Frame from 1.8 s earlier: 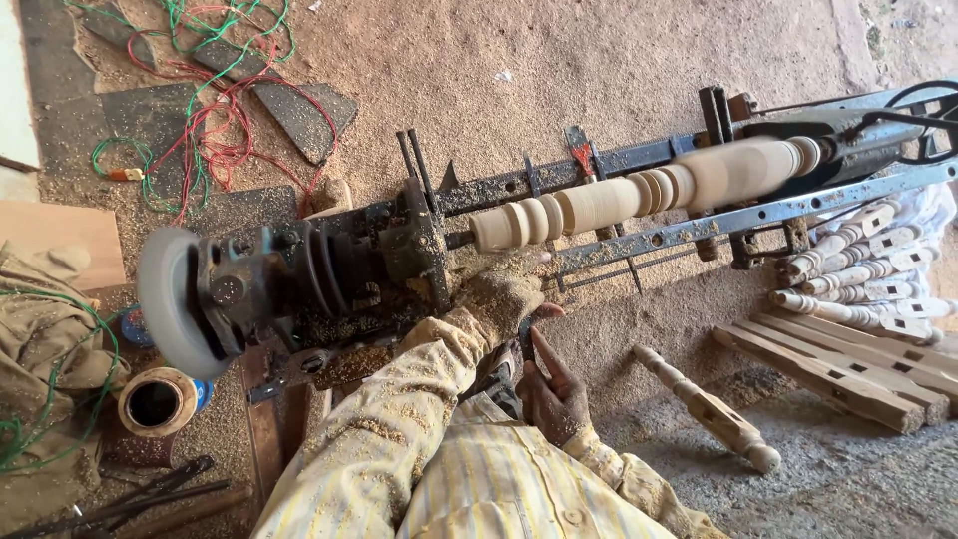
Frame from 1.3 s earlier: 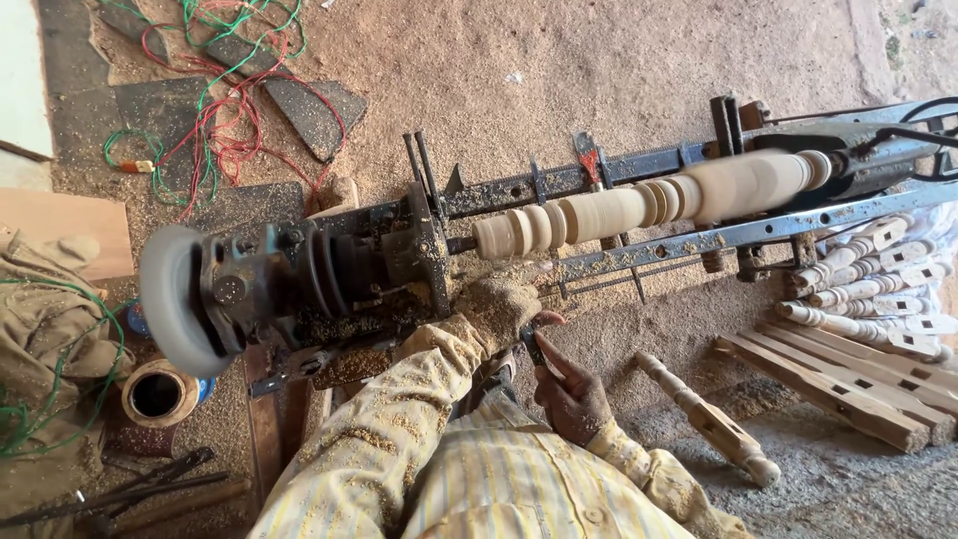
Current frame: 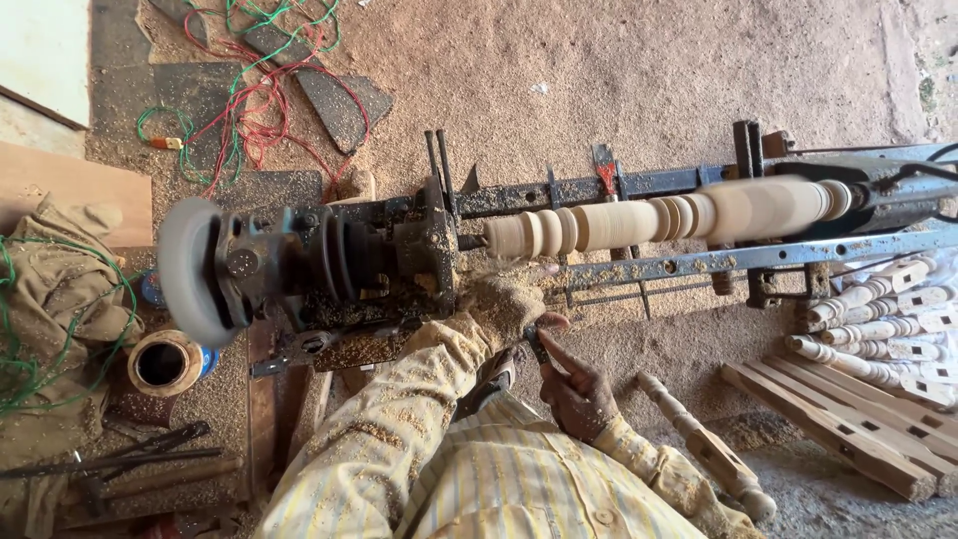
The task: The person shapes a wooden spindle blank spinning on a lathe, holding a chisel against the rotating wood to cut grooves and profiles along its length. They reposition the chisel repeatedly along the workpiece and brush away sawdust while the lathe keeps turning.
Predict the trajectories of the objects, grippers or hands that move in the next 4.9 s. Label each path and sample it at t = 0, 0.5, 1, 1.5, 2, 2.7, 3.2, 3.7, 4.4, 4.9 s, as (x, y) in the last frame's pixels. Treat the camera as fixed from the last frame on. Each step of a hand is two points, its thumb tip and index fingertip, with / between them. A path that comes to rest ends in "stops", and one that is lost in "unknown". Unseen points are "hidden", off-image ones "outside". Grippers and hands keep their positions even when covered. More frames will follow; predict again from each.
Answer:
left hand: (564, 321)/(528, 302) (558, 324)/(526, 306) (552, 326)/(522, 308) (506, 316)/(484, 300) (500, 323)/(477, 306) (502, 321)/(479, 308) (558, 309)/(527, 295) (558, 318)/(530, 297) (560, 325)/(531, 306) (568, 323)/(537, 303)
right hand: (545, 375)/(541, 340) (527, 378)/(533, 342) (518, 374)/(528, 341) (519, 371)/(530, 339) (530, 375)/(533, 339) (549, 368)/(545, 334) (551, 366)/(545, 333) (533, 373)/(539, 337) (525, 371)/(535, 338) (536, 372)/(540, 337)

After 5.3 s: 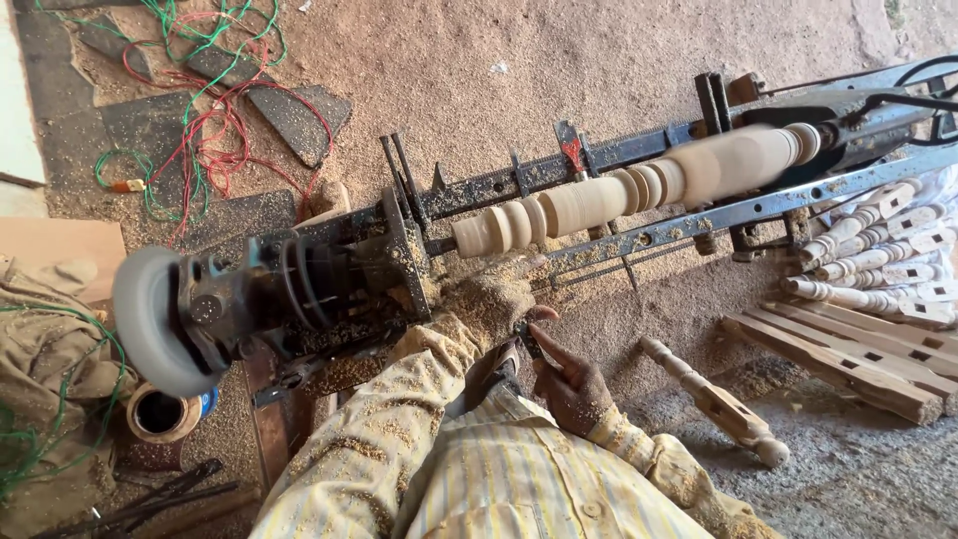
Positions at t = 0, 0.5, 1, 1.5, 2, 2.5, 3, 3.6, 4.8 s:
left hand: (550, 312)/(517, 298) (493, 313)/(468, 303) (541, 315)/(511, 303) (552, 320)/(522, 307) (553, 310)/(522, 299) (505, 310)/(478, 301) (499, 317)/(471, 308) (495, 324)/(465, 314) (563, 312)/(526, 293)
right hand: (537, 370)/(532, 332) (542, 363)/(531, 327) (531, 368)/(527, 330) (528, 368)/(530, 332) (543, 369)/(537, 333) (555, 363)/(544, 329) (553, 355)/(539, 321) (555, 353)/(540, 320) (539, 367)/(539, 329)

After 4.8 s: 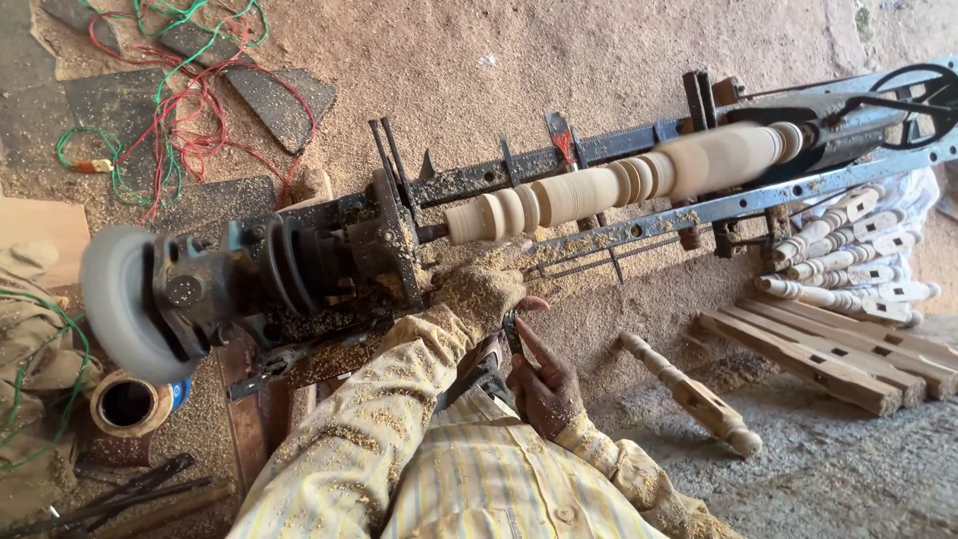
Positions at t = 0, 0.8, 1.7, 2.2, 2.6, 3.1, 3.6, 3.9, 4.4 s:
steel turning chisel: (513, 337) (516, 337) (511, 332) (510, 328) (507, 326) (527, 323) hidden hidden hidden
left hand: (543, 308)/(506, 288) (490, 305)/(465, 293) (457, 319)/(441, 313) (454, 321)/(443, 316) (505, 296)/(495, 293) (536, 286)/(531, 275) (721, 196)/(758, 155) (796, 169)/(845, 134) (617, 237)/(640, 211)
right hand: (518, 362)/(518, 324) (527, 361)/(518, 328) (527, 354)/(513, 321) (525, 351)/(512, 318) (522, 348)/(509, 315) (541, 350)/(532, 311) (660, 239)/(685, 188) (704, 236)/(738, 188) (616, 316)/(621, 278)

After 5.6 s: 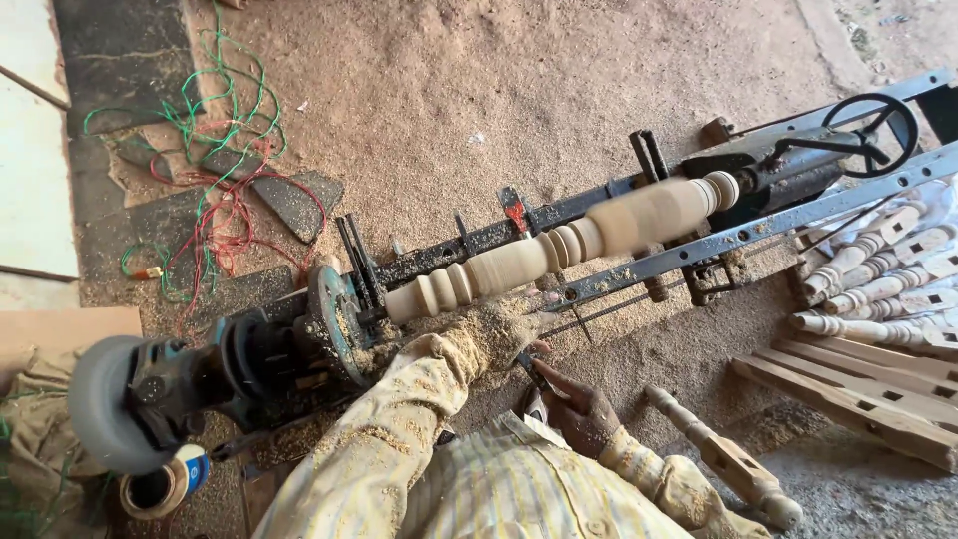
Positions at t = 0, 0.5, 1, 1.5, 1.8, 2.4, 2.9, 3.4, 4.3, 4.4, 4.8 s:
steel turning chisel: (531, 370) (531, 376) (531, 368) (536, 373) (536, 376) (516, 390) (515, 390) (532, 383) (531, 381) (527, 383) (518, 385)
left hand: (555, 344)/(572, 306) (546, 355)/(569, 317) (555, 346)/(562, 302) (558, 343)/(560, 301) (550, 343)/(551, 302) (539, 369)/(544, 324) (540, 372)/(546, 326) (548, 359)/(554, 316) (523, 359)/(528, 318) (520, 362)/(526, 321) (507, 371)/(516, 329)
right hand: (549, 400)/(538, 365) (537, 405)/(535, 370) (542, 399)/(541, 365) (554, 404)/(543, 370) (551, 402)/(541, 370) (517, 421)/(519, 386) (519, 422)/(521, 386) (544, 411)/(537, 378) (542, 412)/(536, 378) (534, 414)/(531, 380) (518, 417)/(522, 384)

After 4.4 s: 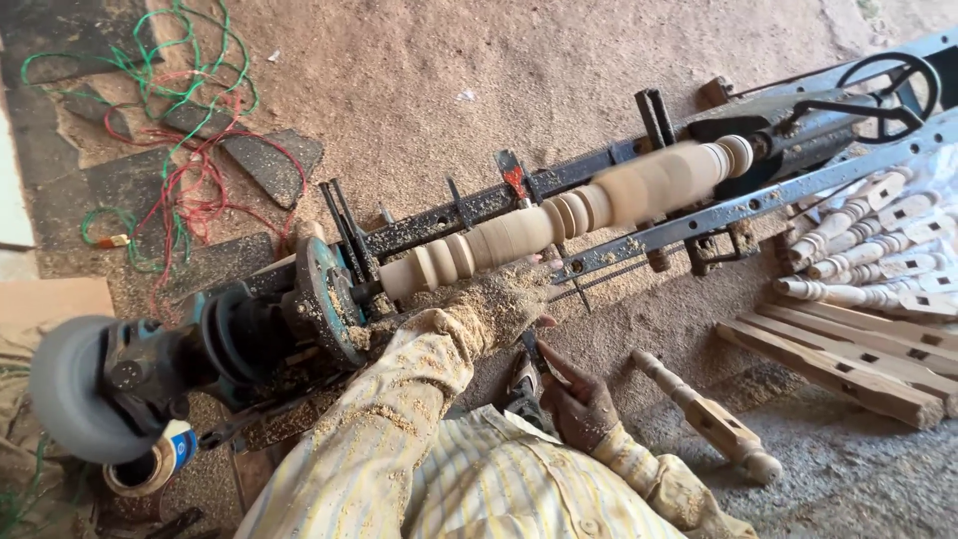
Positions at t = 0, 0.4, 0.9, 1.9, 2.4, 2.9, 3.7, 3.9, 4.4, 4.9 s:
steel turning chisel: (534, 352) (525, 354) (542, 347) (560, 347) (552, 350) (542, 353) (542, 348) (543, 342) (534, 351) (537, 355)
left hand: (527, 331)/(532, 290) (514, 340)/(522, 299) (518, 344)/(524, 302) (524, 340)/(521, 299) (568, 318)/(564, 277) (568, 326)/(567, 285) (549, 316)/(547, 275) (526, 321)/(526, 282) (557, 323)/(560, 283) (559, 328)/(566, 287)
right hand: (544, 383)/(540, 349) (527, 386)/(531, 353) (549, 376)/(551, 343) (580, 373)/(568, 339) (563, 381)/(556, 348) (545, 383)/(545, 350) (560, 376)/(547, 343) (562, 368)/(547, 337) (541, 382)/(538, 349) (544, 384)/(544, 350)

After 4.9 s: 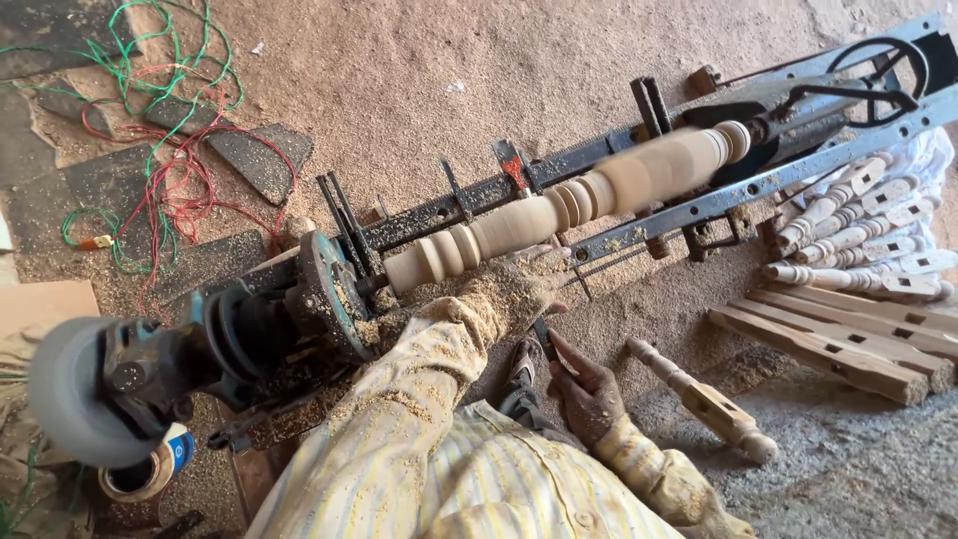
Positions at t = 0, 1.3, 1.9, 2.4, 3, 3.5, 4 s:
steel turning chisel: (545, 341) (528, 396) (526, 389) (531, 345) (546, 341) stops
narrow flat metal tool: (457, 193) (463, 197) (490, 194) stops
left hand: (566, 314)/(570, 273) (517, 350)/(517, 298) (529, 347)/(536, 288) (548, 315)/(550, 281) (522, 313)/(525, 277) (509, 330)/(513, 290) (509, 333)/(513, 290)
right hand: (554, 369)/(552, 336) (522, 322)/(518, 308) (534, 332)/(532, 331) (541, 373)/(535, 336) (562, 367)/(553, 336) (564, 362)/(552, 329) (564, 360)/(550, 329)

